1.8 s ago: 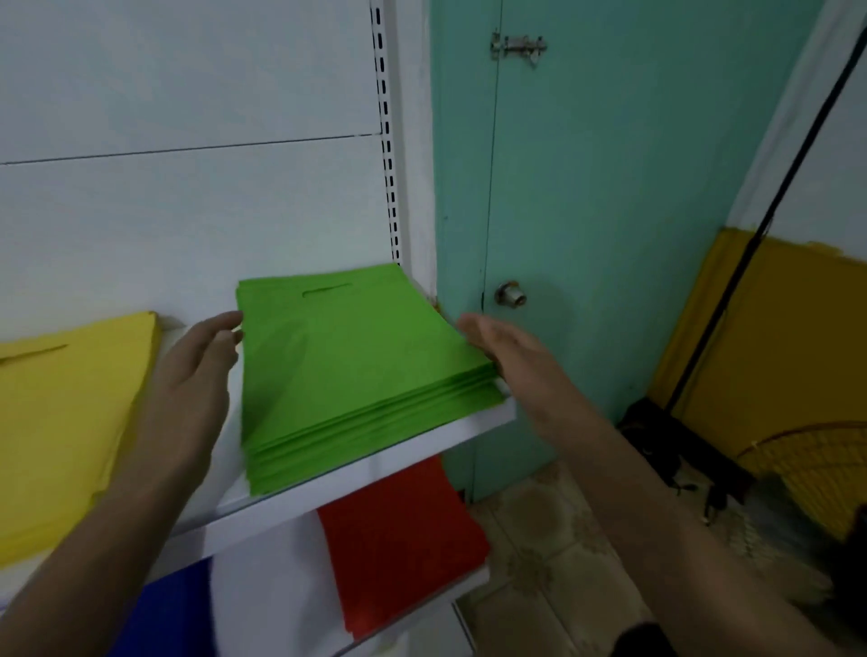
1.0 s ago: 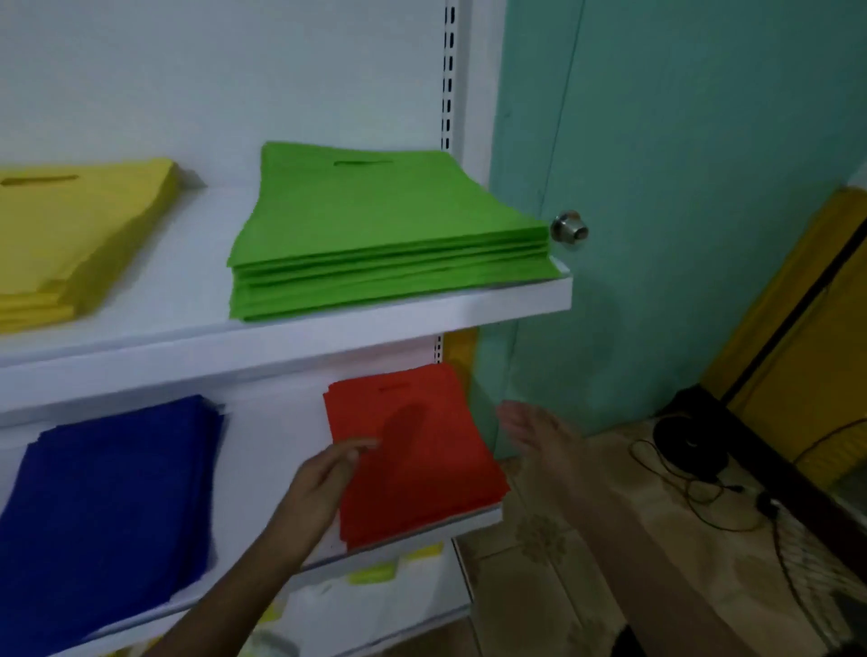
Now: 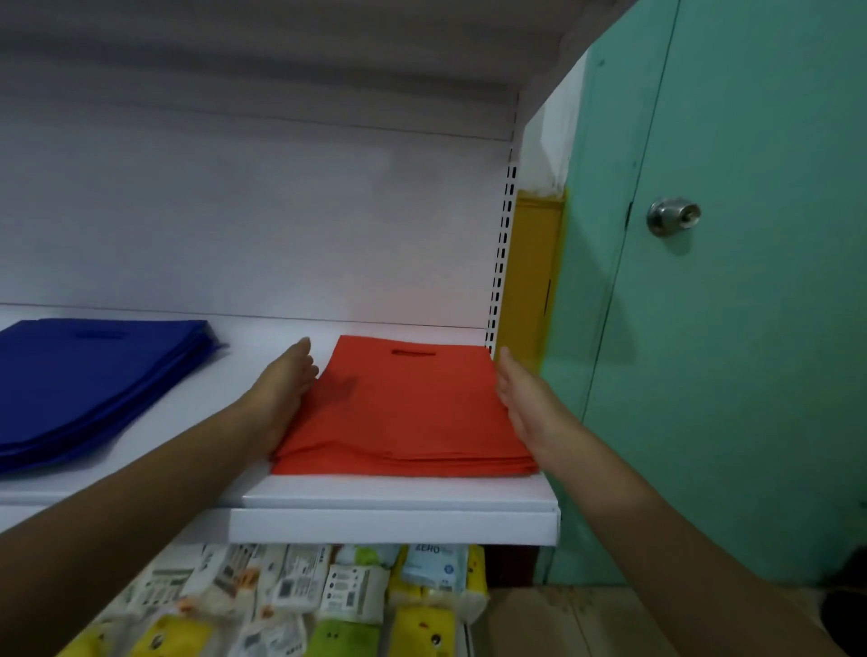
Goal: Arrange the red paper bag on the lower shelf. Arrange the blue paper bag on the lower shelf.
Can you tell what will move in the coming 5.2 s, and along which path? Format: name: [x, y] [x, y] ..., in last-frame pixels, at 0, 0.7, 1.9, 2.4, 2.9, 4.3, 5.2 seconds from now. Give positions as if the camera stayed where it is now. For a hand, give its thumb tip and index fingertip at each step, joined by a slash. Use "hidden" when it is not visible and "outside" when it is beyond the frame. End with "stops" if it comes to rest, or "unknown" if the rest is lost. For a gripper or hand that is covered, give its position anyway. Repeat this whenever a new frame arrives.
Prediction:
stack of red bags: [408, 406] [413, 409] [415, 410] [417, 401] [422, 395] stops
stack of blue bags: [81, 382] [81, 382] [81, 382] [81, 382] [81, 382] [77, 421] [41, 415]
left hand: [314, 345]/[326, 358] [311, 338]/[307, 352] [351, 318]/[360, 334] [336, 354]/[340, 368] [301, 354]/[310, 370] outside/[26, 330] outside
right hand: [496, 352]/[491, 362] [529, 356]/[528, 367] [522, 370]/[496, 371] [524, 357]/[505, 366] [528, 377]/[502, 386] [172, 309]/[203, 341] [140, 334]/[183, 359]

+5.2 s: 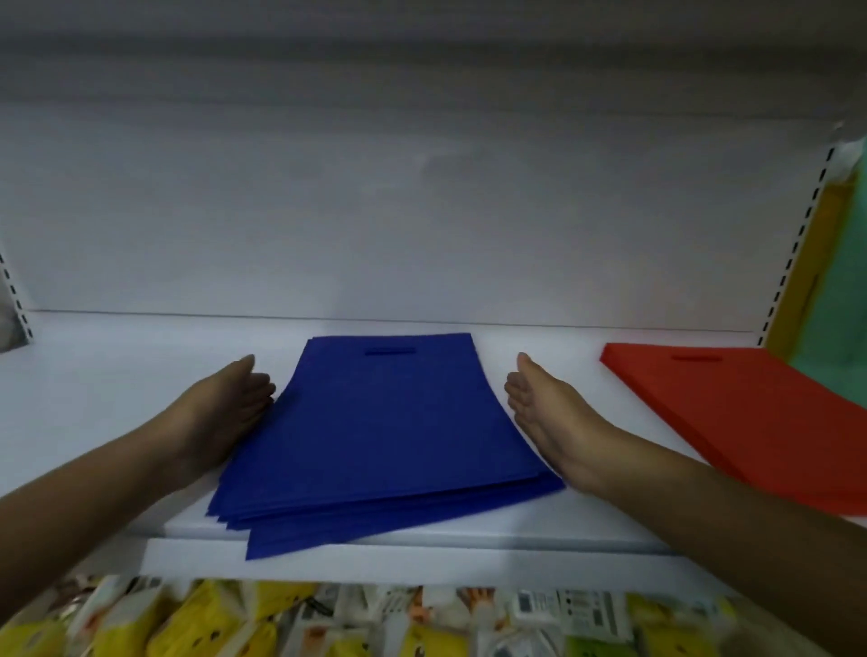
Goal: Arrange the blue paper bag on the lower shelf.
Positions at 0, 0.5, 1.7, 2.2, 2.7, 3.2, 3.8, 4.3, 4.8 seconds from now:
stack of blue bags: [386, 433] [390, 427] [378, 424] [393, 425] [390, 424] [392, 429] [395, 430] [395, 421] [407, 424]
left hand: [256, 360]/[272, 377] [253, 362]/[258, 378] [256, 366]/[266, 386] [291, 342]/[295, 364] [298, 329]/[299, 347] [333, 320]/[339, 346] [333, 343]/[338, 364] [327, 341]/[328, 353] [332, 322]/[332, 339]
right hand: [516, 351]/[511, 374] [531, 382]/[514, 387] [455, 490]/[440, 409] [510, 331]/[491, 354] [508, 320]/[492, 342] [478, 316]/[473, 341] [469, 322]/[473, 340] [463, 322]/[476, 333] [497, 323]/[469, 350]

